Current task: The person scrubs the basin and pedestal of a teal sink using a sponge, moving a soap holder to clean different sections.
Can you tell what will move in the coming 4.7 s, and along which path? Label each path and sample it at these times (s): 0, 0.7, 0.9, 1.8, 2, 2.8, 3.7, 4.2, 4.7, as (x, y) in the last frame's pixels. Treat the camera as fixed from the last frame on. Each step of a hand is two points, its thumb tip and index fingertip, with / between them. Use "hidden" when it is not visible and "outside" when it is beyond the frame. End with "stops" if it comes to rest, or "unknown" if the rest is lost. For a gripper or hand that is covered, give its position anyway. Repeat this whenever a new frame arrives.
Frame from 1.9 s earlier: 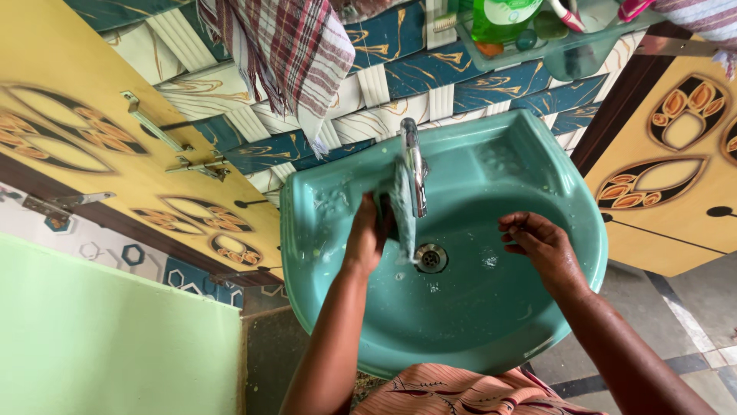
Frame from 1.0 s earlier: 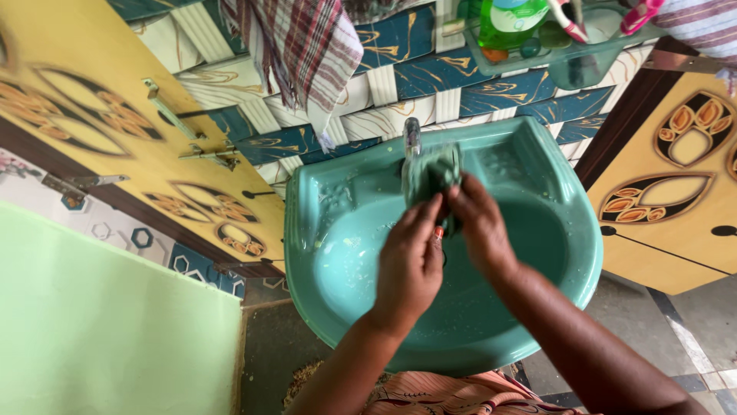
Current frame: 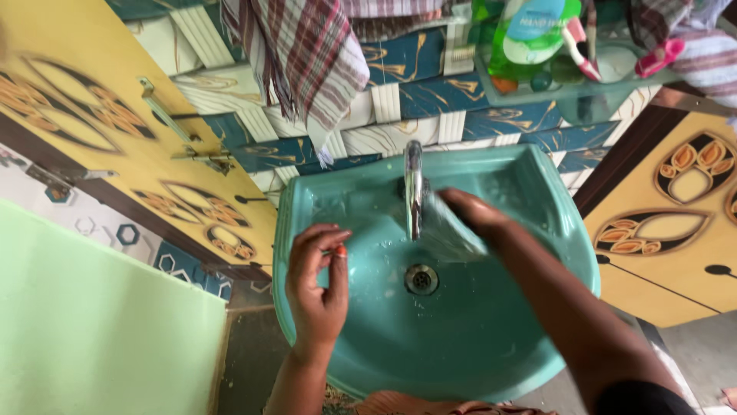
green scrub sponge: (447, 226) (476, 210) (471, 204) (474, 177) (491, 173) (455, 199) (477, 152) (471, 148) (559, 161)
left hand: (339, 247)/(344, 231) (422, 199)/(426, 171) (419, 196)/(429, 169) (420, 198)/(431, 163) (419, 200)/(432, 164) (422, 200)/(433, 167) stops
right hand: (445, 189)/(430, 196) (468, 175)/(477, 186) (463, 171)/(472, 183) (472, 156)/(484, 163) (489, 153)/(499, 161) (447, 169)/(456, 180) (453, 177)/(450, 164) (448, 175)/(447, 164) (512, 157)/(521, 154)

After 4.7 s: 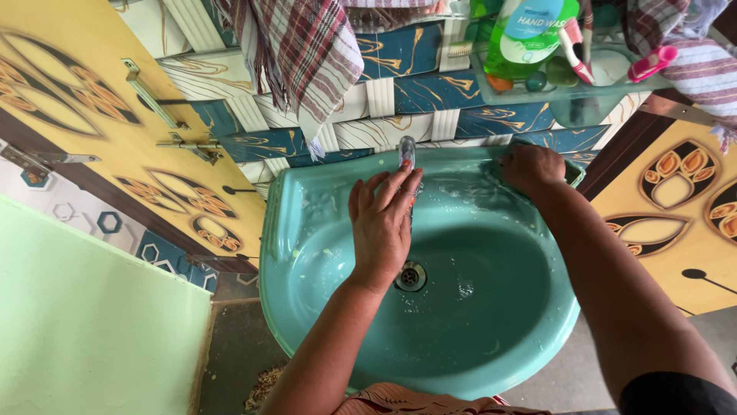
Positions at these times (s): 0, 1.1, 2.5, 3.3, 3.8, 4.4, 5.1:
green scrub sponge: (541, 168) (506, 198) (470, 199) (476, 201) (430, 225) (445, 233) (395, 238)
left hand: (407, 201)/(418, 170) (489, 262)/(495, 239) (479, 288)/(474, 260) (476, 289)/(479, 255) (430, 280)/(426, 254) (392, 280)/(388, 255) (349, 277)/(349, 251)
right hand: (496, 163)/(506, 160) (487, 172)/(501, 174) (490, 171)/(482, 179) (489, 168)/(481, 175) (430, 195)/(428, 205) (454, 213)/(452, 214) (412, 245)/(408, 237)

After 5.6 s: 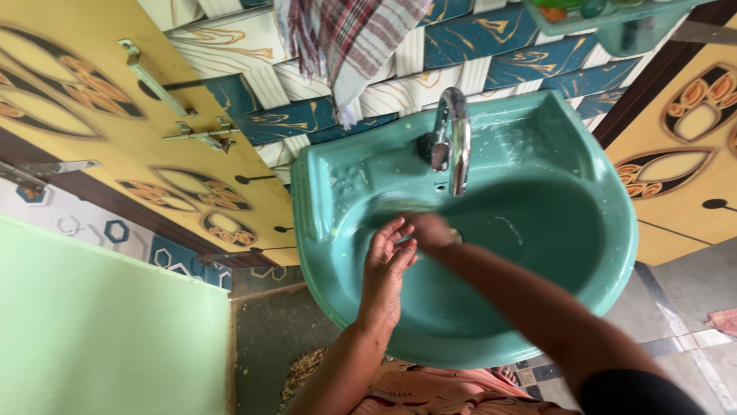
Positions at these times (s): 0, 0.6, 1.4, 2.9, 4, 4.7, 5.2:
green scrub sponge: (405, 211) (601, 212) (593, 159) (579, 108) (603, 132) (584, 122) (585, 126)
left hand: (411, 242)/(403, 219) (493, 234)/(484, 211) (561, 225)/(548, 201) (576, 231)/(564, 210) (588, 228)/(579, 206) (589, 230)/(577, 209) (585, 233)/(576, 210)
right hand: (411, 228)/(405, 220) (550, 233)/(549, 223) (604, 141)/(598, 139) (595, 84)/(595, 84) (609, 106)/(607, 107) (601, 100)/(602, 101) (599, 106)/(600, 108)

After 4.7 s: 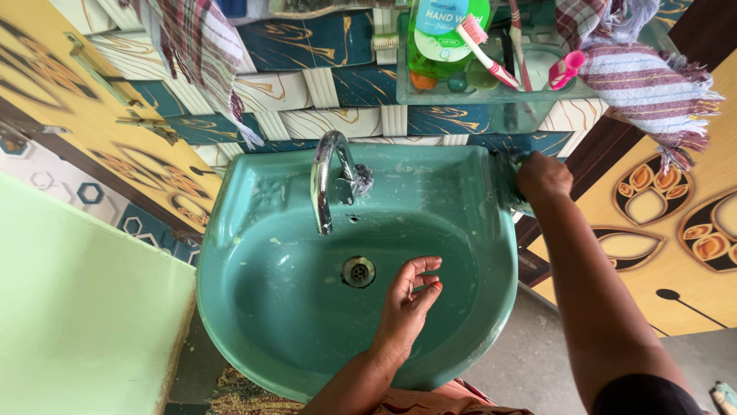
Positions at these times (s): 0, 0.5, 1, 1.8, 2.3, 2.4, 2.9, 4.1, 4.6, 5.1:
green scrub sponge: (510, 182) (517, 187) (518, 232) (531, 298) (478, 228) (483, 278) (482, 238) (447, 168) (499, 186) (513, 231)
left hand: (440, 286)/(438, 264) (438, 288)/(438, 264) (450, 295)/(451, 273) (438, 320)/(442, 295) (471, 300)/(461, 259) (473, 312)/(462, 268) (484, 293)/(470, 253) (467, 196)/(454, 175) (515, 219)/(498, 212) (537, 298)/(522, 243)
right hand: (526, 165)/(531, 166) (531, 171)/(535, 172) (526, 208)/(522, 215) (540, 271)/(546, 257) (488, 227)/(500, 198) (485, 265)/(494, 232) (464, 249)/(476, 215) (443, 151)/(444, 139) (498, 168)/(494, 160) (527, 210)/(525, 200)

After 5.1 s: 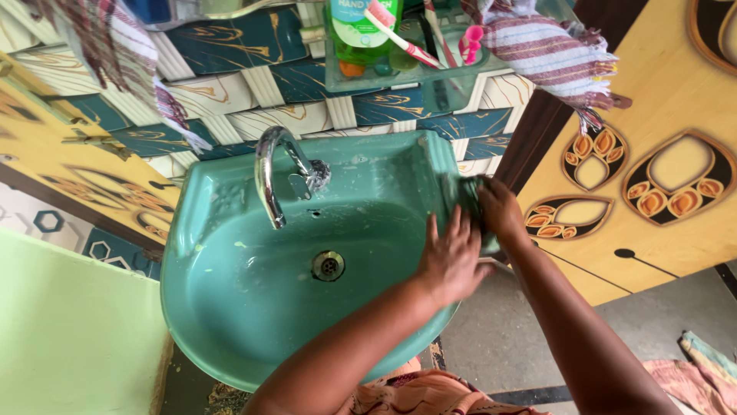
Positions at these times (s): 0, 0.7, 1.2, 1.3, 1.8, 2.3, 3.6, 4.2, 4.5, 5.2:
green scrub sponge: (470, 211) (471, 198) (442, 282) (428, 303) (385, 299) (347, 296) (191, 252) (177, 269) (200, 237) (234, 229)
left hand: (494, 270)/(475, 220) (437, 210)/(423, 181) (392, 254)/(378, 221) (365, 267)/(353, 235) (221, 314)/(216, 291) (159, 329)/(158, 309) (126, 363)/(128, 343) (122, 335)/(120, 316) (117, 323)/(116, 304) (53, 315)/(54, 301)
right hand: (479, 189)/(477, 180) (476, 175)/(474, 163) (448, 269)/(441, 245) (434, 290)/(428, 264) (225, 335)/(235, 318) (350, 308)/(349, 281) (187, 245)/(177, 227) (181, 271)/(169, 253) (205, 235)/(201, 224) (217, 240)/(220, 224)

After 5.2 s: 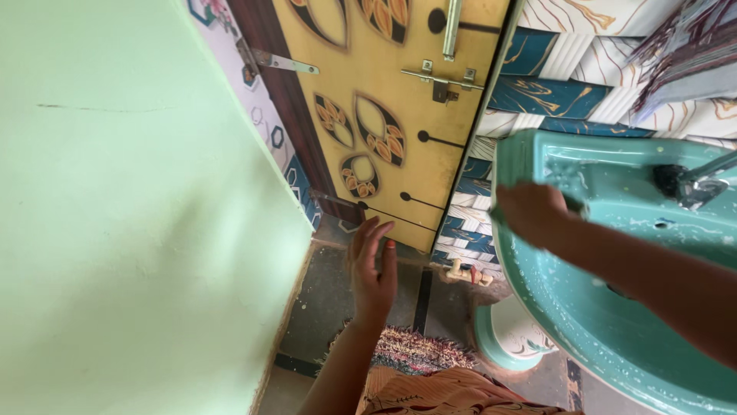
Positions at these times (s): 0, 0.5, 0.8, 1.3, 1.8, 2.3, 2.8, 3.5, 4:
green scrub sponge: (532, 210) (523, 172) (483, 155) (500, 277) (604, 371) outside (700, 401) (502, 246) outside
left hand: (389, 241)/(391, 225) (392, 233)/(396, 218) (397, 230)/(401, 215) (422, 237)/(427, 221) (514, 289)/(519, 272) (585, 354)/(590, 328) (589, 344)/(597, 318) (491, 249)/(495, 229) (537, 234)/(547, 216)
right hand: (502, 214)/(510, 198) (478, 182)/(483, 174) (460, 187)/(460, 176) (479, 313)/(481, 314) (591, 412)/(559, 382) outside outside/(666, 400) (517, 236)/(534, 240) (691, 353)/(708, 346)

